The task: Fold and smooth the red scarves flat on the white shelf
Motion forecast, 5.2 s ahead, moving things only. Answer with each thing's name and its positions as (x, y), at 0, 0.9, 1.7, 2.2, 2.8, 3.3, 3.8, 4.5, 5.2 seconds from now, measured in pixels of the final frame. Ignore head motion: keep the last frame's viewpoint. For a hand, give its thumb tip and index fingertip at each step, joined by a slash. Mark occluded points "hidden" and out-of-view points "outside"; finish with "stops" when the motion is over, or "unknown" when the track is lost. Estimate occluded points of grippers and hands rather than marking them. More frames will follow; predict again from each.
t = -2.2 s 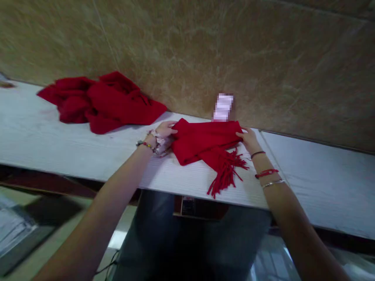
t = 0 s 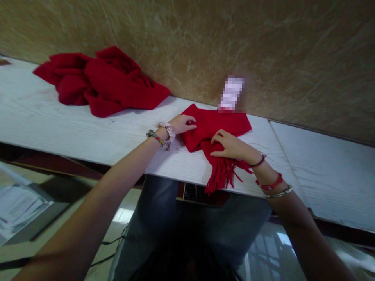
left hand: (196, 127)/(196, 124) (193, 121)/(194, 119) (200, 132)/(205, 127) (200, 132)/(206, 126) (193, 127)/(196, 121) (196, 147)/(211, 144) (195, 141)/(212, 144) (192, 138)/(203, 130) (182, 144)/(202, 137)
right hand: (210, 153)/(211, 145) (212, 143)/(208, 143) (202, 152)/(198, 152) (211, 166)/(204, 169) (216, 151)/(210, 151) (229, 134)/(220, 128) (230, 134)/(222, 131) (223, 135)/(217, 130) (234, 137)/(224, 134)

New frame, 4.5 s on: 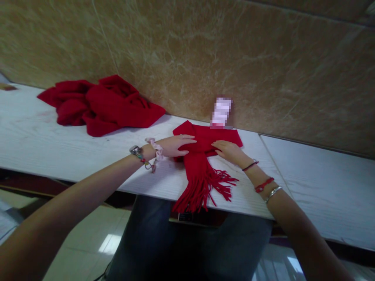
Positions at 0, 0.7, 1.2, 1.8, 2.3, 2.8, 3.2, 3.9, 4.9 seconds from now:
folded red fringed scarf: (203, 144) (202, 146) (202, 146) (202, 147) (211, 153) (210, 152) (207, 151) (198, 144) (202, 141)
left hand: (185, 155)/(197, 146) (176, 161)/(196, 153) (183, 162)/(195, 153) (187, 144)/(190, 142) (188, 165)/(197, 142) (179, 146)/(188, 139) (184, 140)/(181, 130) (176, 129)/(175, 120) (185, 151)/(202, 147)
right hand: (217, 151)/(211, 146) (227, 152)/(218, 149) (220, 153)/(213, 150) (208, 168)/(204, 156) (220, 165)/(219, 154) (222, 180)/(217, 163) (228, 150)/(232, 138) (229, 136)/(229, 130) (221, 146)/(214, 142)

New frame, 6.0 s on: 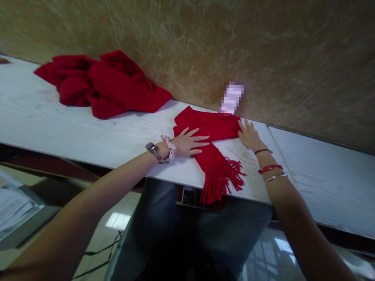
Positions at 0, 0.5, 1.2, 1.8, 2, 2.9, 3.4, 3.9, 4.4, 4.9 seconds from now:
folded red fringed scarf: (211, 132) (208, 134) (210, 133) (205, 133) (205, 133) (221, 140) (227, 139) (229, 139) (226, 139) (221, 138)
left hand: (200, 152)/(209, 145) (198, 145)/(203, 134) (193, 147)/(209, 149) (181, 152)/(201, 151) (180, 154)/(202, 152) (209, 139)/(212, 132) (205, 152)/(220, 148) (209, 155)/(222, 153) (203, 158)/(219, 158) (206, 135)/(214, 124)
right hand: (238, 131)/(237, 121) (215, 142)/(210, 133) (215, 143)/(209, 134) (214, 143)/(208, 133) (215, 143)/(208, 133) (236, 147)/(230, 139) (234, 148)/(232, 139) (237, 148)/(232, 138) (236, 149)/(231, 137) (229, 145)/(221, 138)

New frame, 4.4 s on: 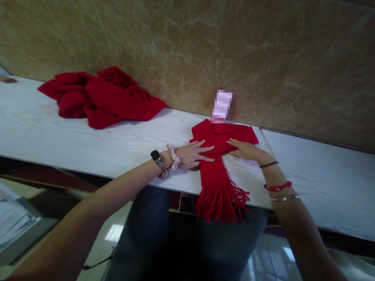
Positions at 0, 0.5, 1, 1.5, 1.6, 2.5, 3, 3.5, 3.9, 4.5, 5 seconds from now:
folded red fringed scarf: (219, 144) (213, 143) (211, 148) (205, 147) (205, 145) (204, 150) (201, 150) (199, 149) (202, 148) (237, 152) (247, 147)
left hand: (195, 163)/(212, 163) (198, 140)/(205, 130) (196, 139)/(195, 139) (185, 129)/(184, 121) (183, 127)/(182, 120) (197, 154)/(200, 139) (188, 158)/(198, 151) (182, 165)/(193, 153) (180, 145)/(181, 133) (222, 148)/(217, 136) (229, 161)/(242, 161)
right hand: (229, 153)/(224, 142) (221, 149)/(214, 143) (241, 135)/(245, 127) (236, 134)/(240, 127) (237, 134)/(240, 127) (210, 152)/(202, 144) (208, 156)/(200, 146) (205, 159)/(196, 150) (228, 137)/(230, 124) (255, 141)/(258, 130) (246, 149)/(247, 143)

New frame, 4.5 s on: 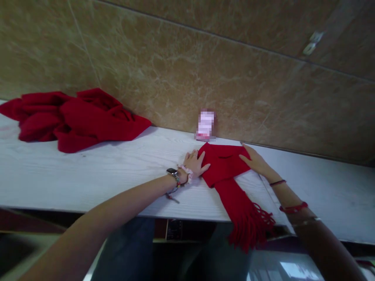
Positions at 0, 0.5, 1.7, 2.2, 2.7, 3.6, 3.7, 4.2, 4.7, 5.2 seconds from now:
folded red fringed scarf: (223, 167) (233, 162) (230, 166) (227, 161) (229, 158) (226, 158) (226, 157) (227, 158) (229, 157) (232, 156)
left hand: (209, 164)/(203, 152) (216, 177)/(229, 176) (213, 175)/(218, 178) (206, 161)/(214, 153) (209, 148)/(208, 145) (207, 149)/(209, 144) (208, 149)/(212, 141) (219, 153)/(220, 147) (223, 157)/(223, 151) (219, 156)/(214, 146)
right hand: (239, 156)/(240, 145) (231, 163)/(232, 157) (222, 163)/(214, 156) (224, 165)/(225, 152) (227, 172)/(223, 162) (253, 151)/(254, 144) (252, 151)/(251, 145) (234, 155)/(231, 148) (230, 161)/(225, 157) (246, 160)/(247, 152)

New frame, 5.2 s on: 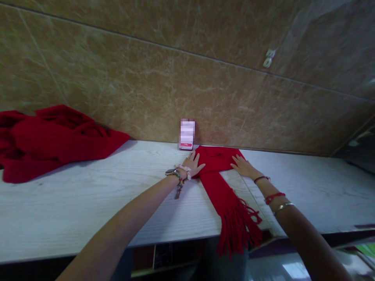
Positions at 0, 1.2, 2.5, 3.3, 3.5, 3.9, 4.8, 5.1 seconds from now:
folded red fringed scarf: (217, 164) (239, 161) (241, 164) stops
crumpled red scarf: (47, 142) (47, 142) (47, 142) (47, 142) (47, 142) (54, 142) (51, 144) (56, 146)
left hand: (204, 165)/(199, 155) (231, 168)/(227, 157) (112, 162)/(113, 149) (90, 163)/(77, 146) (92, 165)/(80, 148) (95, 165)/(82, 148) (97, 165)/(89, 147) (102, 162)/(89, 143)
right hand: (232, 166)/(232, 158) (240, 165)/(242, 159) (164, 174)/(165, 166) (111, 155)/(115, 144) (108, 159)/(108, 149) (119, 152)/(125, 139) (133, 155)/(130, 156) (150, 154)/(149, 157)

